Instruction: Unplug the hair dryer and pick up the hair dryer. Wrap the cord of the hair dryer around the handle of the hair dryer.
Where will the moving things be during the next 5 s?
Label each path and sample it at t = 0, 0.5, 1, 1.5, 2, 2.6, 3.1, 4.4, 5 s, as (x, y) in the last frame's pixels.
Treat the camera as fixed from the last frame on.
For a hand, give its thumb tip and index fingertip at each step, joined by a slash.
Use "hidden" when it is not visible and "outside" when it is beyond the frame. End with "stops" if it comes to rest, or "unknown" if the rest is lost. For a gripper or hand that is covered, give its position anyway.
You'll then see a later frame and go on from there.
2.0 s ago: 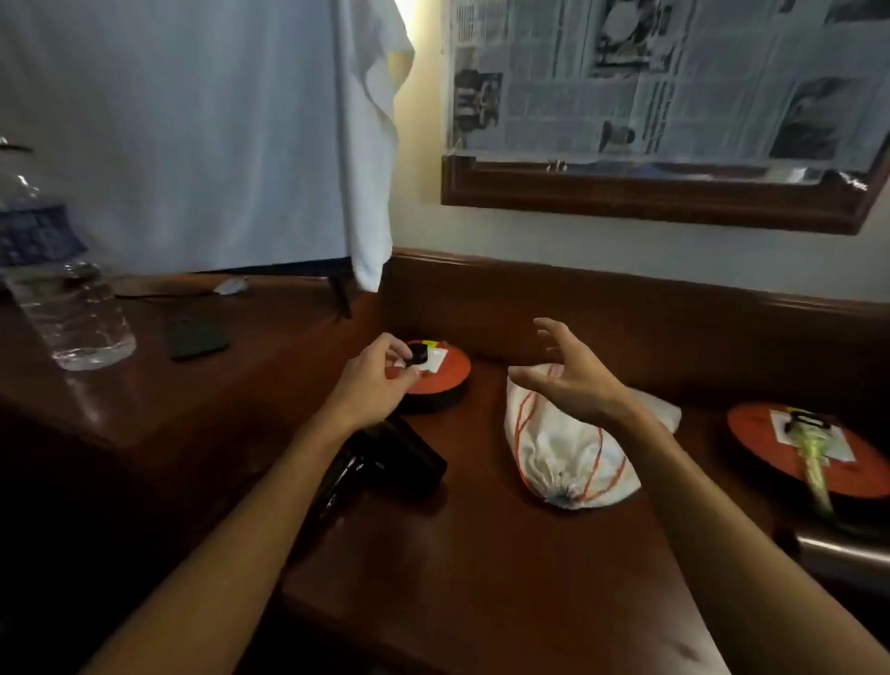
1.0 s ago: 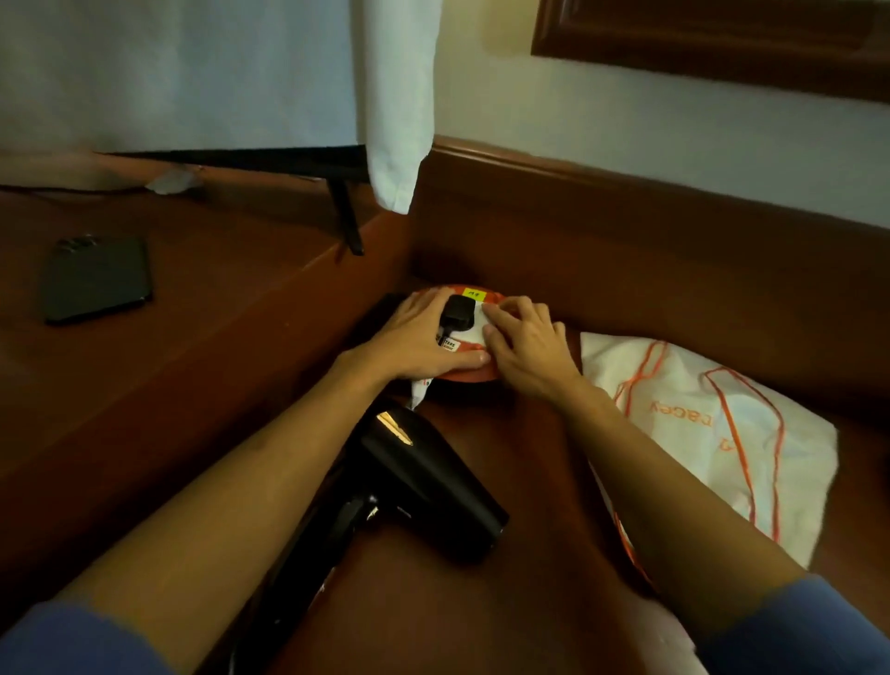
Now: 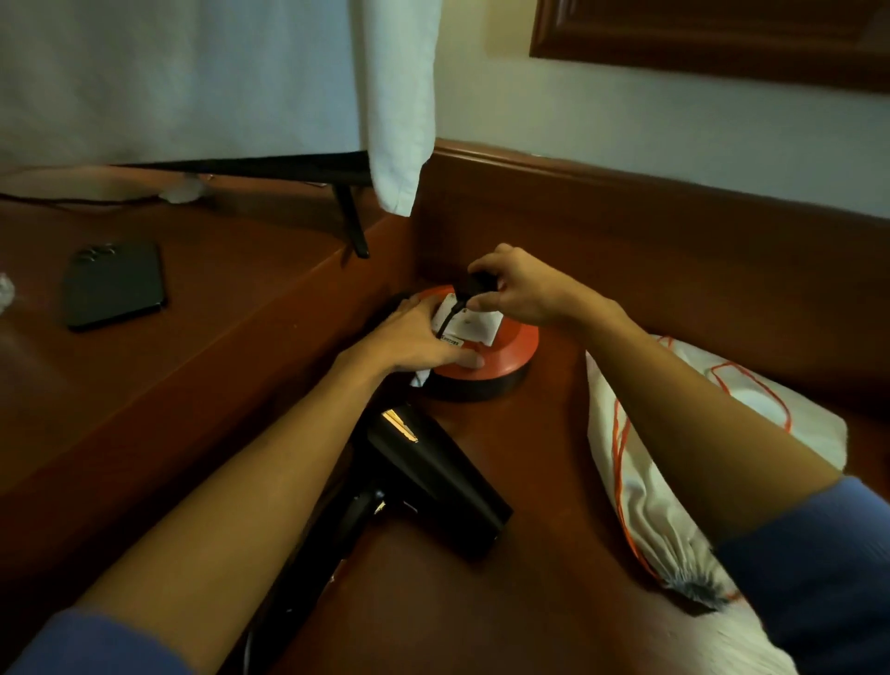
black hair dryer: (409, 466) (409, 466) (400, 463) (518, 325) (527, 341) (696, 271) (690, 308) (549, 350) (584, 648)
left hand: (483, 360)/(455, 292) (459, 438)/(428, 338) (401, 521)/(360, 405) (588, 435)/(448, 292) (651, 413)/(680, 428) outside outside (772, 551)/outside (848, 612)/(758, 533)
right hand: (468, 301)/(471, 270) (519, 403)/(538, 387) (528, 444)/(544, 397) (549, 587)/(520, 589) (645, 568)/(634, 515) (785, 452)/(783, 453) (774, 467)/(781, 437) (839, 609)/(799, 530) outside

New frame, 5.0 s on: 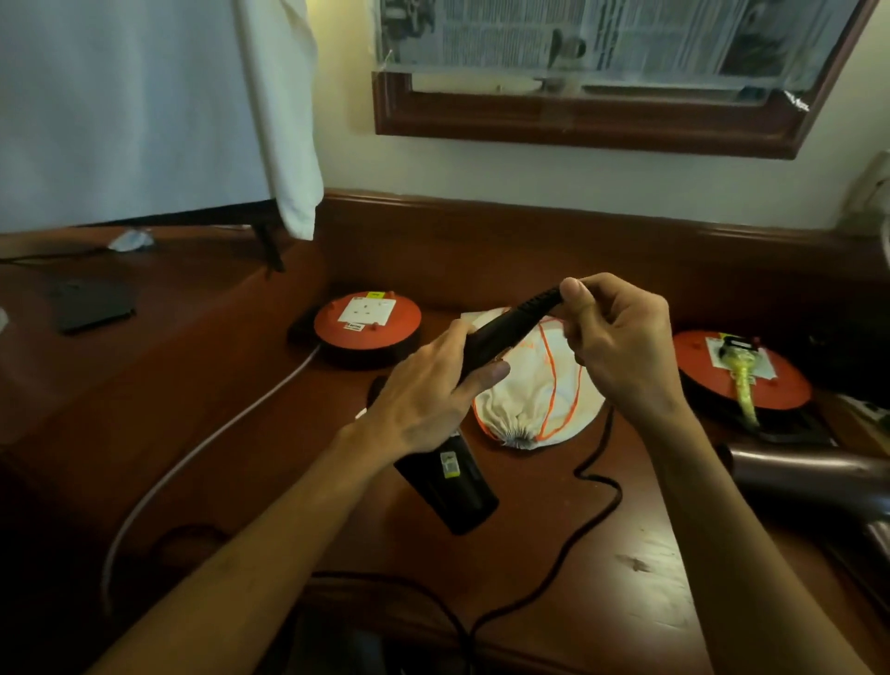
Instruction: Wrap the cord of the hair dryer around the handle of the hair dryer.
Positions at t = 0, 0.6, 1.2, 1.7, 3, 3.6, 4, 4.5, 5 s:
black hair dryer: (434, 457) (458, 454) (459, 467) (449, 440) (370, 486) (369, 477) (377, 462) (376, 525) (379, 525)
left hand: (507, 362)/(484, 350) (502, 345)/(493, 354) (535, 394)/(503, 370) (477, 361)/(466, 361) (471, 458)/(453, 439) (443, 456)/(446, 406) (451, 454)/(456, 409) (475, 518)/(481, 451) (462, 500)/(487, 417)
right hand: (569, 284)/(555, 301) (532, 360)/(514, 382) (488, 425)/(474, 433) (525, 416)/(508, 425) (541, 437)/(535, 440) (488, 424)/(450, 422) (465, 450)/(466, 460) (493, 481)/(499, 484) (508, 438)/(487, 449)

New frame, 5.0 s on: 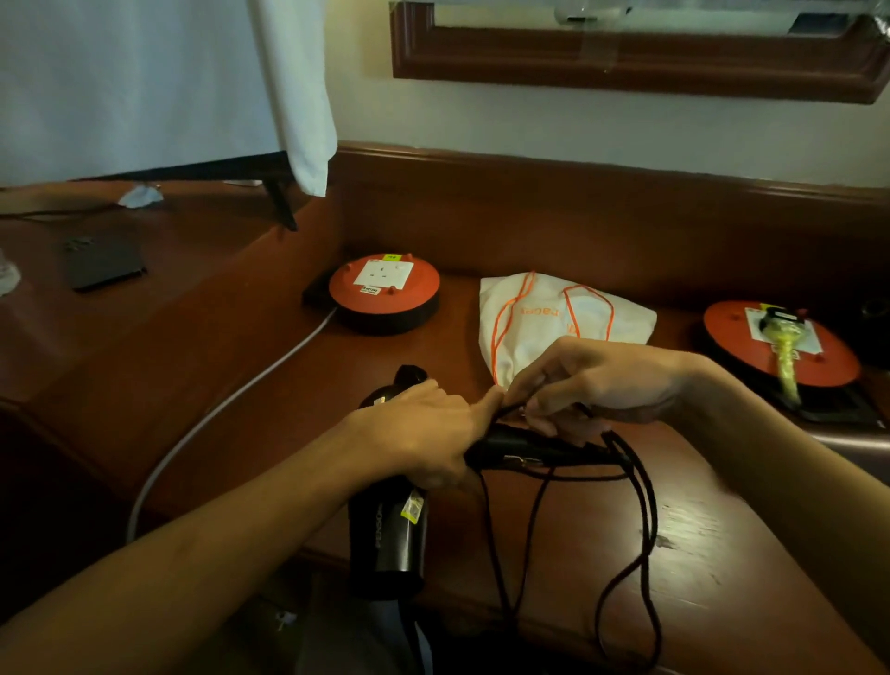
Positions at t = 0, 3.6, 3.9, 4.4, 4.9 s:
black hair dryer: (396, 494) (360, 448) (333, 443) (364, 561) (378, 485)
left hand: (482, 472)/(510, 387) (485, 451)/(463, 422) (448, 406)/(448, 396) (486, 556)/(472, 492) (462, 464)/(465, 438)
right hand: (533, 410)/(510, 421) (477, 508)/(500, 559) (628, 436)/(609, 468) (529, 396)/(550, 421) (499, 488)/(474, 497)

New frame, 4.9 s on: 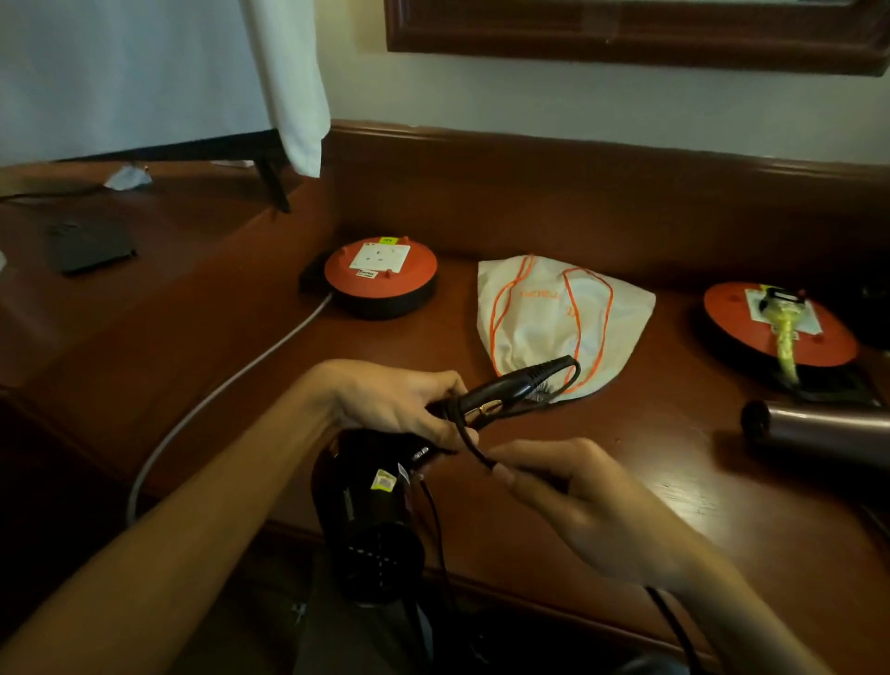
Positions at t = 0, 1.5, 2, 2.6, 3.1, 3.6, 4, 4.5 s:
black hair dryer: (378, 468) (441, 427) (462, 434) (455, 429) (438, 440) (420, 519) (397, 485) (381, 461)
left hand: (462, 446)/(465, 420) (441, 366)/(431, 351) (464, 381)/(445, 348) (485, 377)/(475, 353) (483, 391)/(482, 392) (518, 505)/(506, 442) (496, 469)/(484, 439) (464, 422)/(466, 422)
right hand: (500, 468)/(475, 478) (489, 402)/(453, 363) (502, 409)/(476, 371) (513, 395)/(517, 416) (540, 434)/(574, 470) (524, 428)/(562, 433) (534, 395)/(554, 414) (505, 502)/(477, 493)

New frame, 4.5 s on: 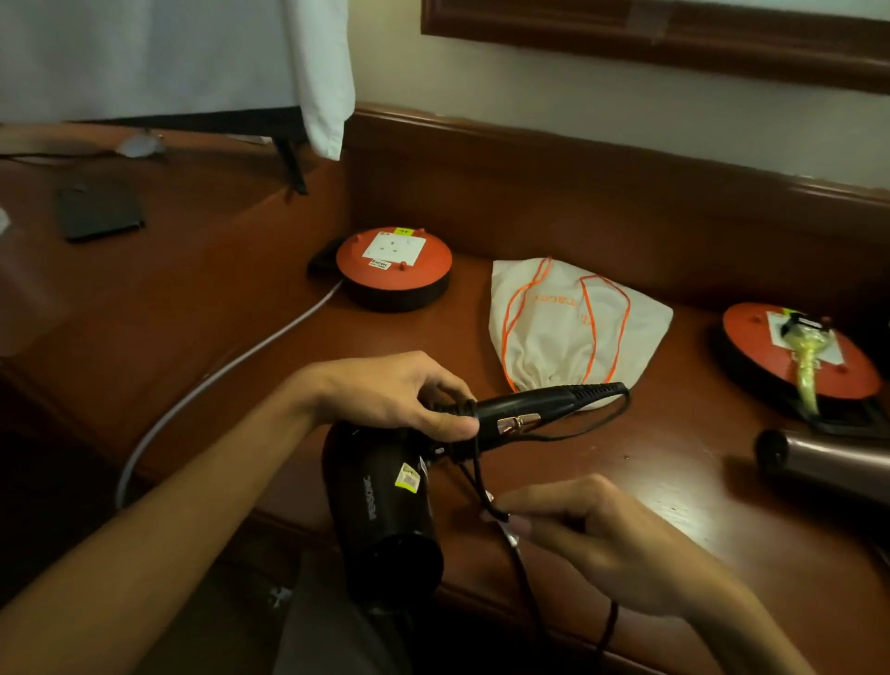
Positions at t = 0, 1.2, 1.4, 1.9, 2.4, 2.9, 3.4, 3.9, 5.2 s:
black hair dryer: (387, 463) (364, 496) (362, 465) (393, 491) (421, 509) (410, 501) (392, 481) (350, 467) (312, 498)
left hand: (476, 430)/(477, 429) (466, 489)/(458, 461) (459, 439)/(462, 419) (469, 446)/(495, 426) (511, 490)/(512, 456) (495, 466)/(503, 447) (481, 431)/(481, 429) (409, 400)/(426, 390) (415, 470)/(429, 470)
right hand: (515, 518)/(484, 506) (570, 458)/(579, 478) (516, 508)/(476, 485) (510, 479)/(512, 493) (540, 429)/(534, 443) (549, 435)/(553, 462) (519, 532)/(472, 477) (519, 500)/(525, 549) (437, 411)/(444, 430)

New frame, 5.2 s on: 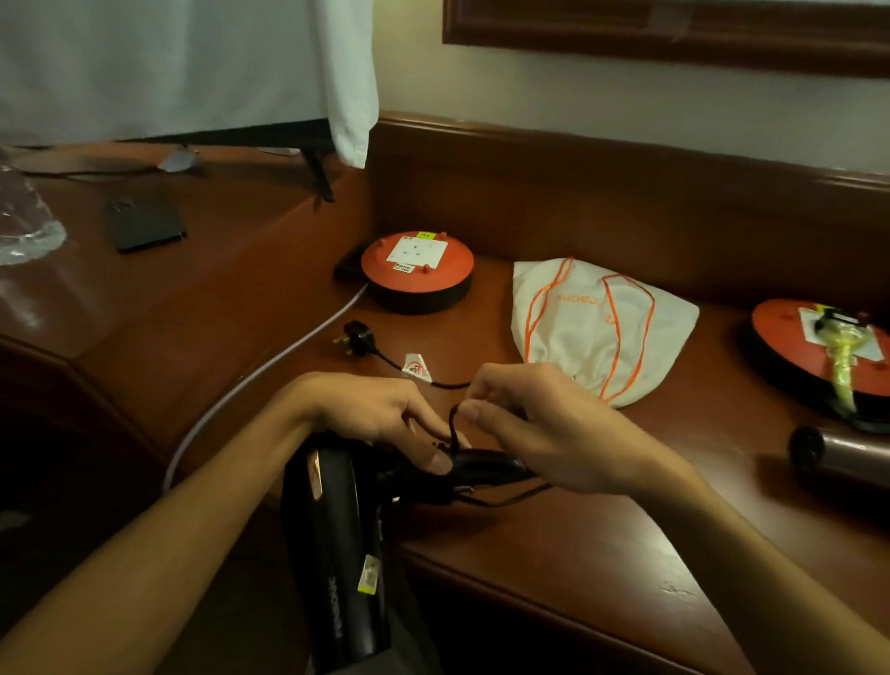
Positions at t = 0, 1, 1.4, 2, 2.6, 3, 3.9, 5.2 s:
black hair dryer: (348, 490) (367, 461) (361, 481) (329, 440) (332, 450) (341, 471) (344, 479) (373, 453)
left hand: (445, 465)/(459, 465) (431, 397)/(449, 383) (455, 461)/(467, 442) (408, 387)/(429, 369) (397, 385)/(417, 385) (417, 398)/(415, 402) (439, 397)/(453, 393) (470, 399)/(461, 355)
right hand: (467, 407)/(474, 425) (527, 489)/(483, 438) (489, 432)/(498, 437) (460, 388)/(453, 380) (448, 444)/(408, 389) (449, 460)/(407, 408) (468, 419)/(491, 420) (474, 370)/(449, 367)

